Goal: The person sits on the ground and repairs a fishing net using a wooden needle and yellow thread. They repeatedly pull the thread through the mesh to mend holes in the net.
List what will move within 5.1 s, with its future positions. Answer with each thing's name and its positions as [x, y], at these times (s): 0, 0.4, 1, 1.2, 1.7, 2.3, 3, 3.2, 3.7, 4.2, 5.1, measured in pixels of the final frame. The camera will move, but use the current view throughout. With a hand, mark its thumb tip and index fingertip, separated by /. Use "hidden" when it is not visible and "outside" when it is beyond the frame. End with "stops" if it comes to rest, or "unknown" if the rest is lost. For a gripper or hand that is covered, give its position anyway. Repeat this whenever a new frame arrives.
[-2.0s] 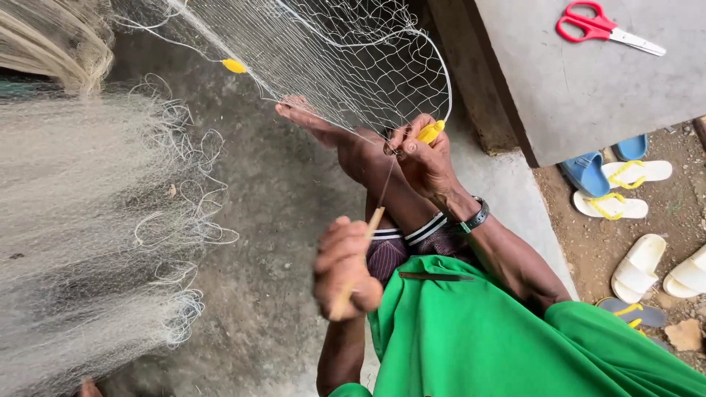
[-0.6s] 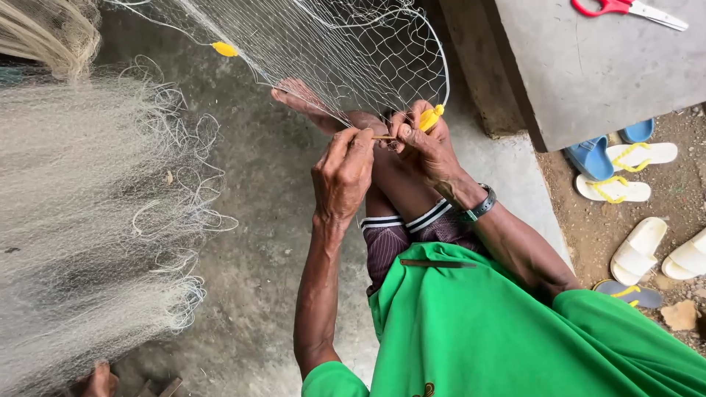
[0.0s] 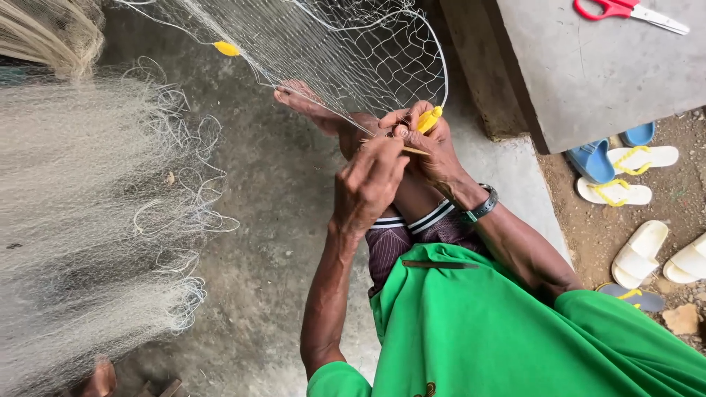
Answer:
wooden netting needle: [404, 149] [339, 173] [408, 179] [408, 177] [405, 179] [359, 173] [278, 95] [342, 102] [374, 98] [453, 195] [394, 119]
fishing net with yellow floats: [340, 55] [348, 52] [341, 52] [339, 52] [341, 53] [340, 55] [341, 37] [337, 27] [337, 20] [344, 17] [337, 29]
left hand: [406, 154]/[404, 141] [329, 171]/[339, 169] [405, 168]/[406, 165] [402, 164]/[403, 162] [398, 165]/[400, 165] [353, 173]/[354, 162] [260, 116]/[278, 122] [322, 98]/[324, 105] [351, 84]/[351, 91] [513, 209]/[509, 206] [392, 130]/[392, 122]
right hand: [399, 126]/[412, 124] [408, 125]/[423, 122] [404, 129]/[420, 123] [404, 131]/[420, 125] [405, 129]/[420, 124] [400, 141]/[414, 132] [413, 121]/[432, 115] [420, 117]/[436, 108] [420, 119]/[437, 110] [436, 107]/[440, 91] [417, 118]/[435, 105]

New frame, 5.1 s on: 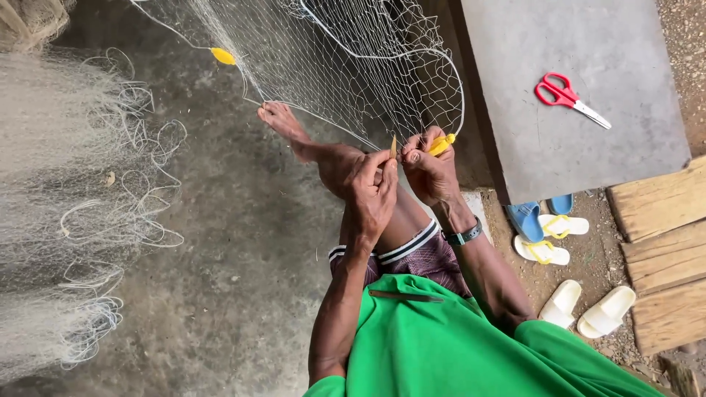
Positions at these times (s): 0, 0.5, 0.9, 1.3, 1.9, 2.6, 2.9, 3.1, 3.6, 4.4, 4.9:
wooden netting needle: [394, 150] [371, 175] [330, 250] [340, 250] [368, 232] [382, 217] [383, 214] [375, 219] [358, 266] [477, 202] [347, 158]
fishing net with yellow floats: [351, 64] [347, 62] [339, 67] [339, 87] [349, 108] [350, 111] [350, 109] [350, 109] [355, 88] [342, 68] [330, 73]
left hand: [391, 160]/[391, 153] [376, 167]/[376, 154] [324, 273]/[329, 253] [333, 255]/[337, 241] [373, 239]/[385, 228] [384, 226]/[397, 216] [386, 224]/[399, 214] [377, 228]/[392, 217] [364, 273]/[383, 260] [442, 194]/[454, 178] [343, 159]/[347, 149]
right hand: [409, 154]/[425, 147] [402, 153]/[415, 145] [394, 153]/[404, 145] [388, 176]/[402, 167] [394, 182]/[410, 173] [403, 184]/[412, 175] [401, 185]/[411, 175] [403, 182]/[409, 168] [405, 170]/[401, 157] [412, 159]/[407, 156] [390, 166]/[391, 163]

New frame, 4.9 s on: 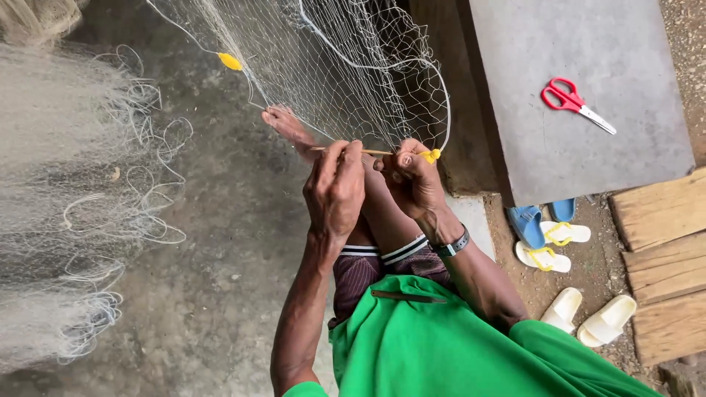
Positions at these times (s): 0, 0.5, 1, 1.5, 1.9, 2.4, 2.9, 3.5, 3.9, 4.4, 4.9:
wooden netting needle: [359, 151] [371, 150] [382, 201] [311, 230] [352, 145] [386, 161] [371, 169] [333, 170] [381, 126] [401, 166] [300, 143]
fishing net with yellow floats: [344, 68] [349, 72] [349, 67] [350, 83] [360, 82] [354, 86] [358, 77] [362, 72] [369, 68] [361, 74] [366, 74]
left hand: [354, 152]/[359, 142] [367, 151]/[373, 142] [379, 199]/[388, 187] [320, 232]/[337, 224] [347, 149]/[353, 139] [378, 162]/[384, 154] [371, 172]/[382, 165] [341, 171]/[346, 161] [365, 123]/[368, 118] [391, 163]/[400, 158] [289, 143]/[308, 138]
right hand: [400, 162]/[400, 158] [395, 161]/[397, 157] [383, 151]/[389, 150] [420, 144]/[414, 150] [422, 144]/[417, 148] [418, 146]/[413, 151] [419, 145]/[416, 147] [405, 155]/[426, 153] [409, 153]/[425, 151] [401, 163]/[414, 156] [408, 162]/[420, 152]

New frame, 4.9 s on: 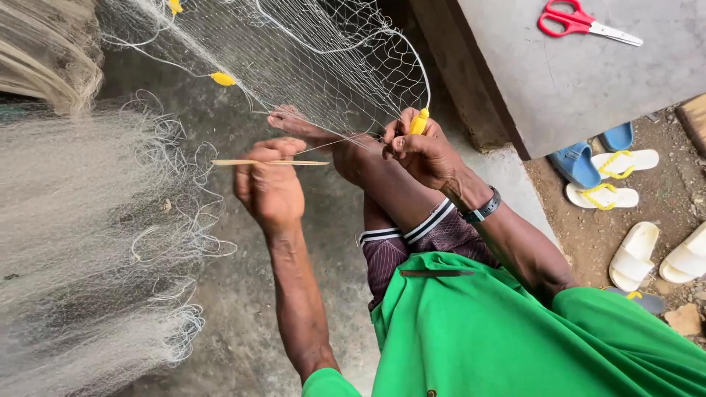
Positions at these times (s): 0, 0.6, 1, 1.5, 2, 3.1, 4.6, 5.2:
wooden netting needle: [270, 162] [238, 100] [241, 79] [288, 175] [225, 134] [433, 243] [402, 218] [369, 183]
left hand: [258, 165]/[278, 154] [224, 95]/[237, 90] [230, 69]/[244, 70] [273, 166]/[288, 165] [212, 128]/[225, 120] [420, 240]/[444, 232] [412, 228]/[412, 228] [364, 199]/[365, 189]
right hand: [393, 145]/[404, 131] [387, 151]/[400, 136] [385, 152]/[404, 141] [391, 148]/[404, 135] [386, 154]/[389, 134] [383, 166]/[393, 157] [403, 145]/[400, 151] [404, 145]/[402, 150]

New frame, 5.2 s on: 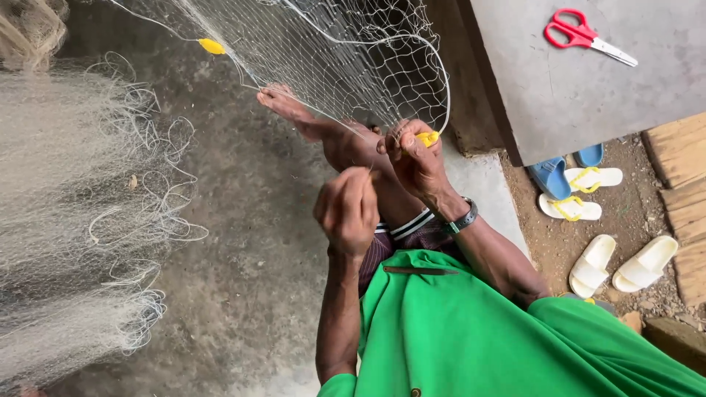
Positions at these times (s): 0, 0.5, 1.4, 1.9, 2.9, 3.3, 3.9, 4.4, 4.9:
wooden netting needle: [370, 173] [386, 155] [321, 211] [289, 270] [348, 132] [366, 92] [382, 96] [449, 236] [470, 206]
fishing net with yellow floats: [336, 61] [339, 62] [334, 70] [330, 74] [336, 38] [338, 30] [343, 30] [342, 32] [329, 55]
left hand: [363, 190]/[365, 180] [380, 160]/[379, 153] [296, 226]/[303, 213] [263, 282]/[265, 270] [310, 113]/[308, 105] [349, 93]/[348, 99] [374, 109]/[374, 89] [449, 224]/[450, 225] [466, 204]/[469, 196]
right hand: [406, 139]/[402, 144] [398, 146]/[397, 152] [397, 150]/[392, 155] [382, 165]/[383, 158] [416, 119]/[412, 116] [427, 116]/[423, 115] [417, 126]/[413, 123] [411, 130]/[410, 127] [408, 154]/[402, 141]

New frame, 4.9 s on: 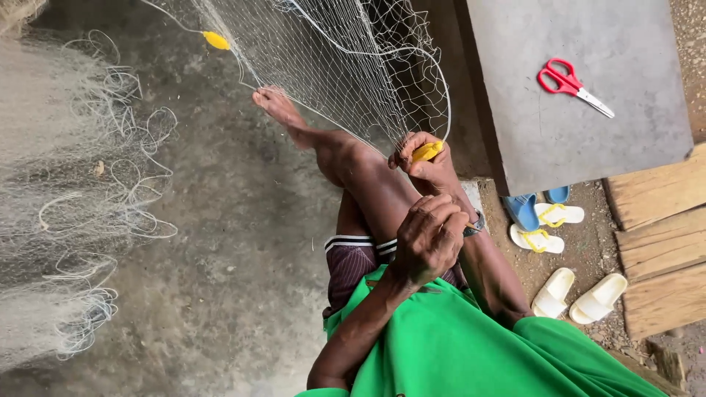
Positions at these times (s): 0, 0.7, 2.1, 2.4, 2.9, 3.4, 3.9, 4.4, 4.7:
wooden netting needle: [468, 225] [393, 195] [383, 152] [384, 152] [388, 174] [402, 190] [386, 181] [372, 250] [406, 274]
fishing net with yellow floats: [342, 64] [341, 61] [340, 68] [341, 67] [340, 56] [343, 49] [338, 58] stops
left hand: [465, 223]/[468, 215] [390, 187]/[392, 184] [382, 157]/[381, 154] [381, 158]/[380, 154] [385, 174]/[385, 163] [397, 187]/[401, 175] [384, 192]/[386, 179] [376, 283]/[373, 263] [409, 274]/[411, 261]
right hand: [409, 169]/[402, 156] [408, 151]/[402, 149] [398, 157]/[399, 154] [396, 158]/[397, 155] [402, 159]/[402, 154] [423, 158]/[418, 151] [416, 162]/[409, 153] [414, 164]/[407, 156] [409, 167]/[405, 161]

